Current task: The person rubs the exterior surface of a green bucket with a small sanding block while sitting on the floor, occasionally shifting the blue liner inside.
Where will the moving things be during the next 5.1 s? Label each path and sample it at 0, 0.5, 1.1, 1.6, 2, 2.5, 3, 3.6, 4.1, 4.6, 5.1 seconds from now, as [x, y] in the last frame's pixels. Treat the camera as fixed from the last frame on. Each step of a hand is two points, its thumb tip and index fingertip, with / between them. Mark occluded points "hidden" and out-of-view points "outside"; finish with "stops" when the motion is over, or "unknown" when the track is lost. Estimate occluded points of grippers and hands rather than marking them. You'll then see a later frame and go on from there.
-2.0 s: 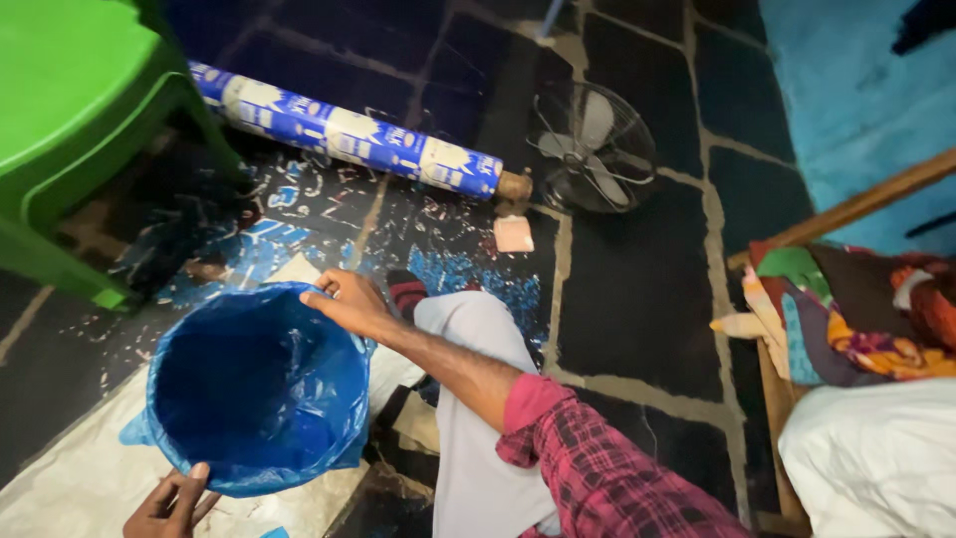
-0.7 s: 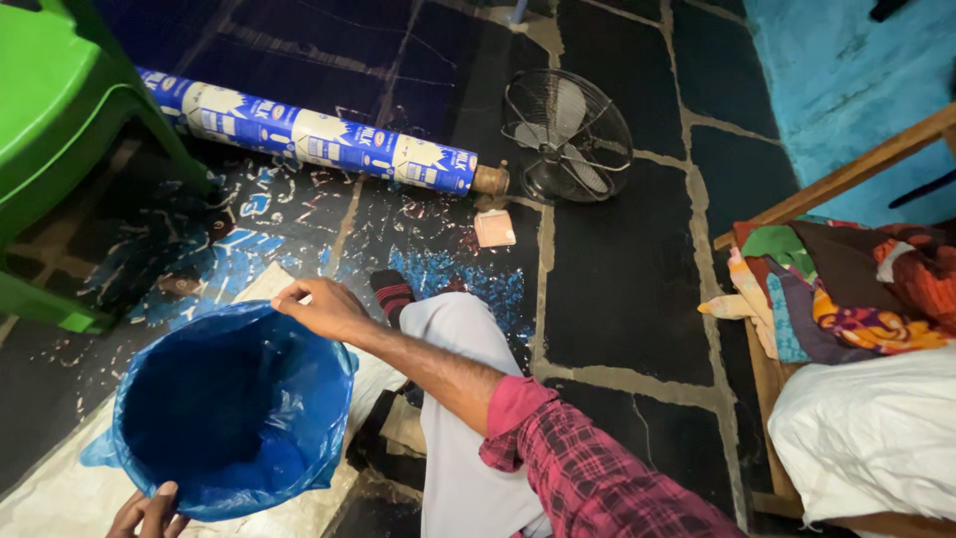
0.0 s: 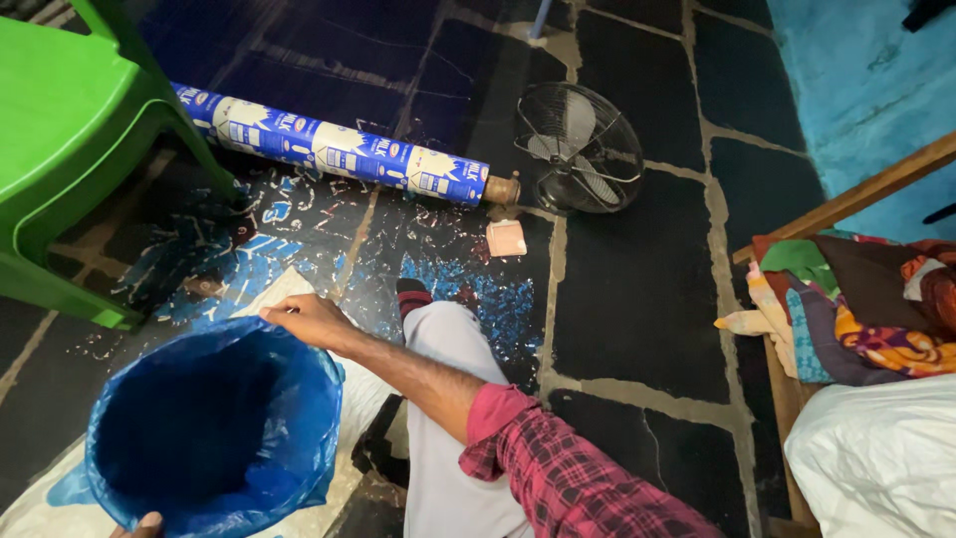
green bucket with blue liner: [214, 427] [229, 436] [218, 443] [169, 440] [171, 445] [199, 430] [231, 439] [295, 479] [268, 442] [299, 420] [260, 459]
left hand: [163, 496]/[159, 482] [176, 505]/[169, 487] outside outside outside outside outside [177, 532]/[160, 530] [190, 536]/[168, 531] [290, 530]/[273, 484] [349, 493]/[321, 456]
right hand: [264, 315]/[271, 316] [280, 332]/[274, 330] [267, 324]/[260, 319] [237, 335]/[243, 340] [230, 350]/[247, 347] [265, 363]/[283, 349] [261, 367]/[279, 358] [304, 399]/[306, 389] [298, 391]/[291, 335] [320, 383]/[317, 320] [300, 394]/[297, 356]

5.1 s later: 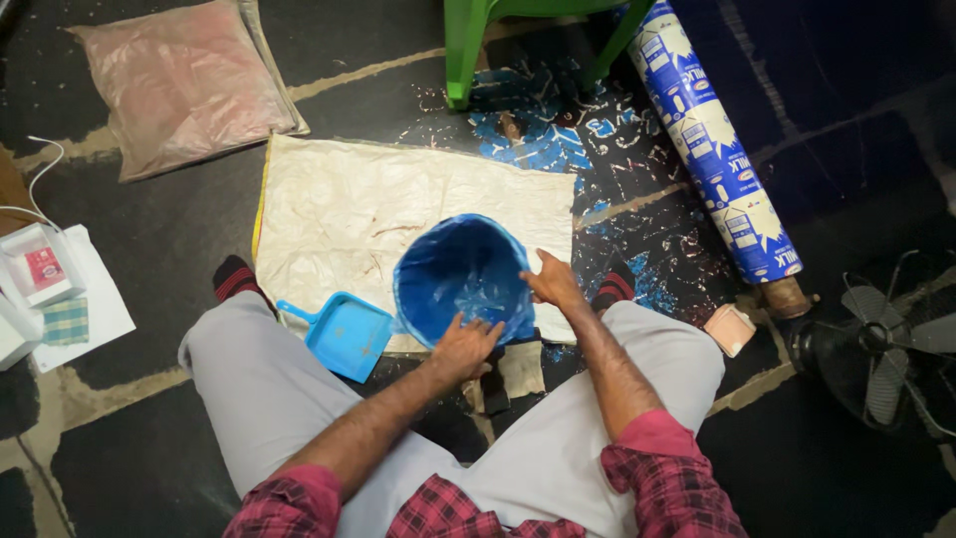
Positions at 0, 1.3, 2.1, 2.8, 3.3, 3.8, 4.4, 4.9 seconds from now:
green bucket with blue liner: [465, 284] [407, 288] [384, 266] [374, 259] [380, 258] [374, 255] [365, 242] [354, 250]
black and beige sanding cloth: [505, 377] [505, 377] [505, 377] [496, 367] [495, 369] [474, 378] [469, 343] [549, 270]
left hand: [485, 367]/[496, 325] [430, 263]/[418, 262] [399, 242]/[395, 242] [387, 237]/[383, 242] [388, 239]/[384, 242] [387, 233]/[382, 238] [375, 217]/[370, 217] [370, 219]/[362, 218]
right hand: [525, 275]/[543, 250] [509, 294]/[517, 277] [478, 339]/[487, 330] [457, 392]/[465, 383] [448, 387]/[446, 397] [447, 372]/[448, 366] [480, 329]/[486, 326] [558, 270]/[541, 255]

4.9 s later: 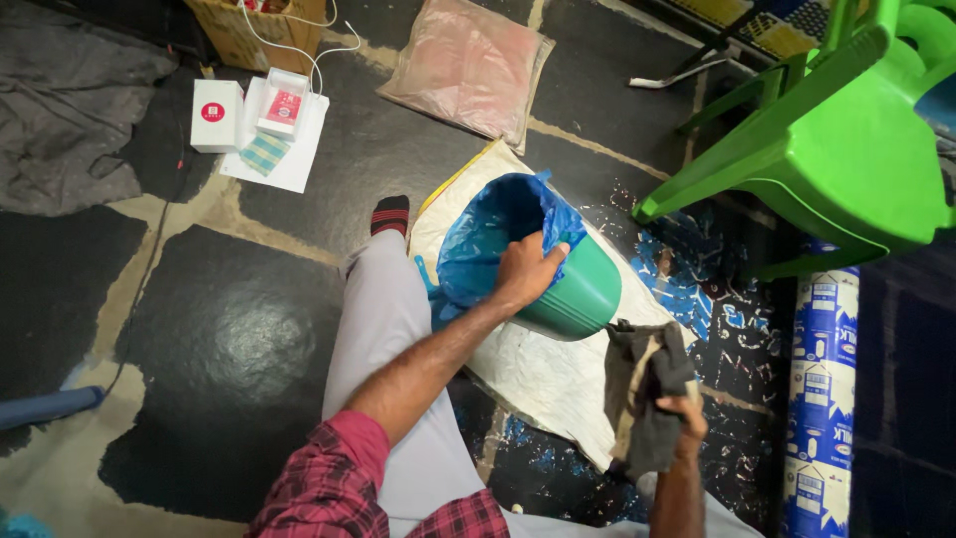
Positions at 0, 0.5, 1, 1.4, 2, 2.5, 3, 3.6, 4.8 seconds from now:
green bucket with blue liner: [532, 259] [537, 276] [574, 289] [620, 290] [646, 287] [652, 287] [640, 280] [635, 270] [579, 307]
black and beige sanding cloth: [648, 392] [641, 381] [640, 332] [639, 323] [699, 402] [735, 400] [692, 345] [690, 390] [653, 380]
left hand: [567, 247]/[556, 240] [574, 261]/[561, 258] [592, 277]/[583, 272] [603, 293]/[596, 287] [586, 281]/[580, 281] [592, 297]/[586, 296] [577, 337]/[582, 330] [569, 300]/[554, 302] [573, 274]/[579, 258]
right hand: [670, 401]/[661, 376] [705, 377]/[684, 359] [619, 337]/[658, 323] [632, 327]/[656, 315] [724, 379]/[755, 380] [767, 391]/[799, 376] [689, 341]/[729, 316] [743, 362]/[718, 359] [659, 345]/[655, 338]

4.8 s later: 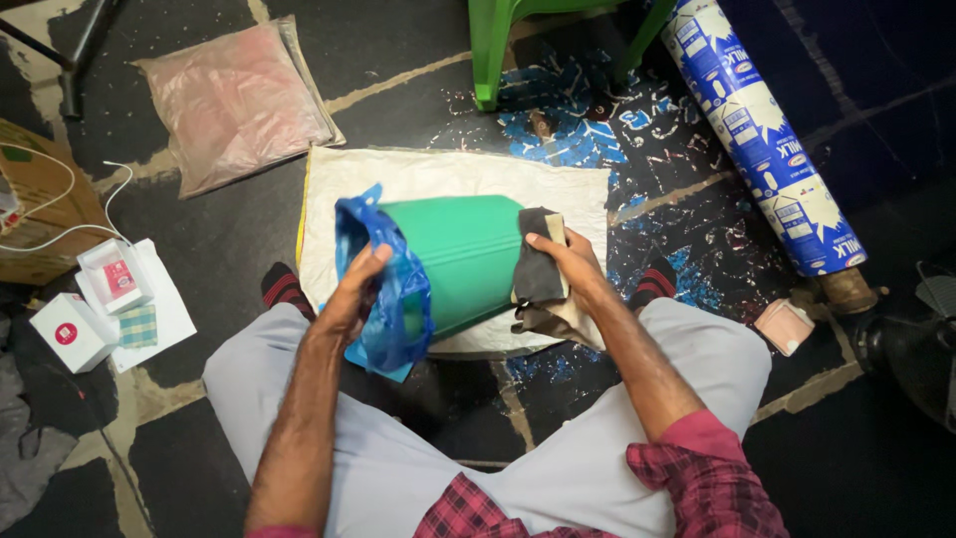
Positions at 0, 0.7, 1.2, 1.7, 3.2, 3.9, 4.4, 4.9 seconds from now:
green bucket with blue liner: [438, 269] [430, 240] [432, 251] [469, 229] [467, 222] [442, 247] [419, 260] [411, 264]
black and beige sanding cloth: [547, 273] [537, 264] [538, 263] [468, 266] [578, 258] [546, 282] [530, 290] [527, 293]
left hand: [390, 258]/[400, 232] [401, 289]/[407, 249] [418, 273]/[419, 247] [444, 275]/[446, 263] [448, 281]/[448, 274] [423, 259]/[405, 211] [341, 230]/[382, 215] [334, 230]/[356, 223]
right hand: [532, 240]/[532, 234] [527, 238]/[530, 231] [526, 236]/[542, 221] [464, 288]/[466, 233] [593, 198]/[587, 192] [552, 228]/[543, 233] [527, 244]/[522, 244] [519, 254]/[516, 243]

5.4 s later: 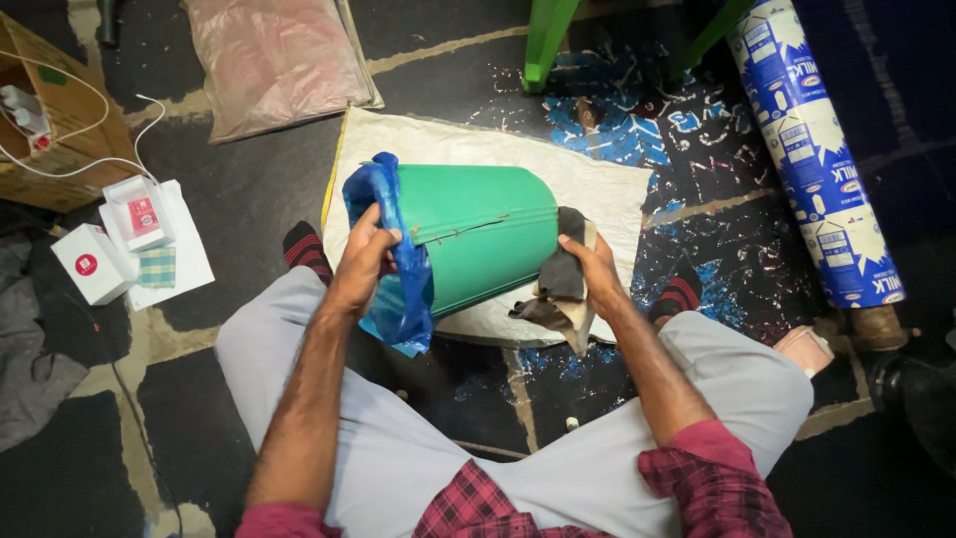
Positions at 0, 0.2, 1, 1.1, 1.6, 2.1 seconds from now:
green bucket with blue liner: [453, 242] [455, 240] [454, 239] [456, 234] [477, 242] [511, 224]
black and beige sanding cloth: [563, 279] [565, 276] [567, 260] [567, 249] [507, 244] [517, 239]
left hand: [398, 233]/[409, 208] [397, 237]/[410, 213] [406, 239]/[406, 216] [414, 240]/[414, 216] [474, 245]/[464, 224] [485, 222]/[476, 199]
right hand: [563, 239]/[563, 226] [566, 239]/[567, 223] [564, 232]/[575, 219] [565, 229]/[580, 215] [503, 250]/[506, 201] [525, 247]/[512, 219]

